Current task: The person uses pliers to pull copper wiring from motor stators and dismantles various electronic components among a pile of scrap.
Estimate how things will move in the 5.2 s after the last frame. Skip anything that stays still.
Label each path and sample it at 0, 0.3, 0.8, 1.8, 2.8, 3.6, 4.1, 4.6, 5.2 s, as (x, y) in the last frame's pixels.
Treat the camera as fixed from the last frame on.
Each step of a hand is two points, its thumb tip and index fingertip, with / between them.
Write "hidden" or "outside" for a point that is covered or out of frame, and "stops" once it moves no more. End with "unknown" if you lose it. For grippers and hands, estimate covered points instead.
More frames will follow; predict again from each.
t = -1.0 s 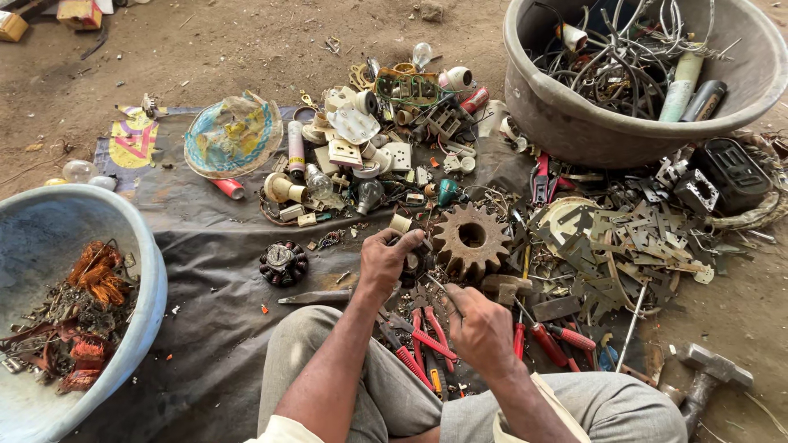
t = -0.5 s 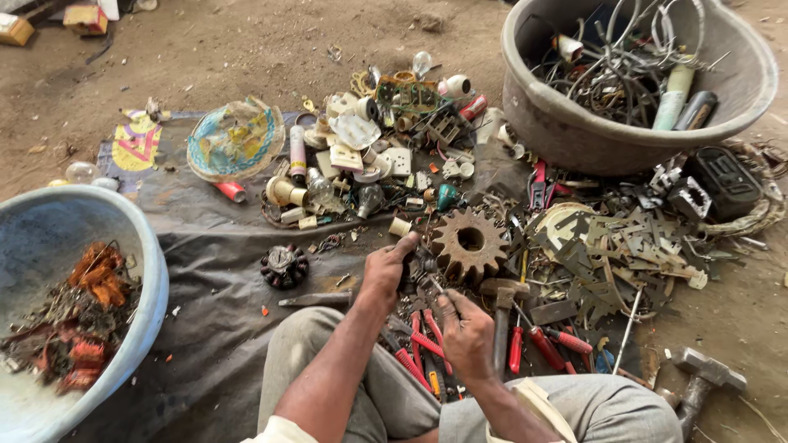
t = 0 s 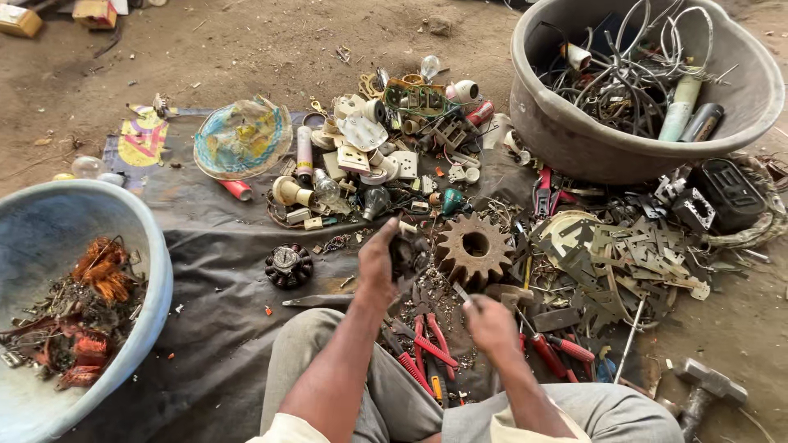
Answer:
dark round motor stator: (409, 252) (411, 255) (400, 245) (402, 248) (411, 257) (405, 243) (411, 247) (406, 239) (403, 231)
large pliers with ribbed red handles: (401, 353) (401, 353) (452, 331) (440, 346) hidden (443, 339) (437, 333) (433, 324) (419, 361)
thin screwdriver: (465, 298) hidden hidden (449, 321) (449, 321) hidden hidden hidden hidden
left hand: (395, 223)/(399, 234) (405, 226)/(406, 230) (386, 213)/(388, 222) (384, 220)/(394, 232) (419, 246)/(420, 253) (395, 209)/(399, 232) (411, 216)/(401, 241) (387, 209)/(396, 228) (389, 213)/(389, 224)
right hand: (467, 304)/(468, 298) (418, 350)/(430, 320) (441, 354)/(441, 340) (458, 383)/(443, 365) unknown

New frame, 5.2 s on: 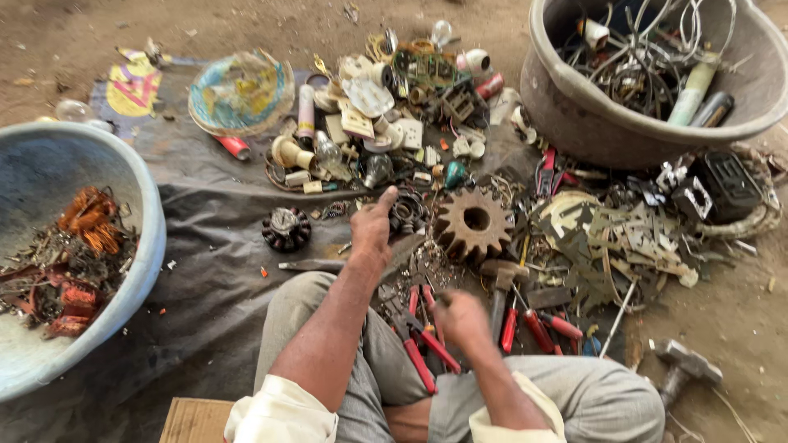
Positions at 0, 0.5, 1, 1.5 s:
dark round motor stator: (406, 212) (407, 228) (395, 221) (425, 237)
thin screwdriver: hidden (438, 308) (457, 280) (446, 289)
left hand: (394, 193)/(392, 204) (399, 209)/(396, 210) (388, 203)/(400, 191) (415, 205)/(428, 206)
right hand: (433, 304)/(437, 292) (433, 311)/(442, 308) (456, 297)/(456, 279) (437, 292)/(440, 270)

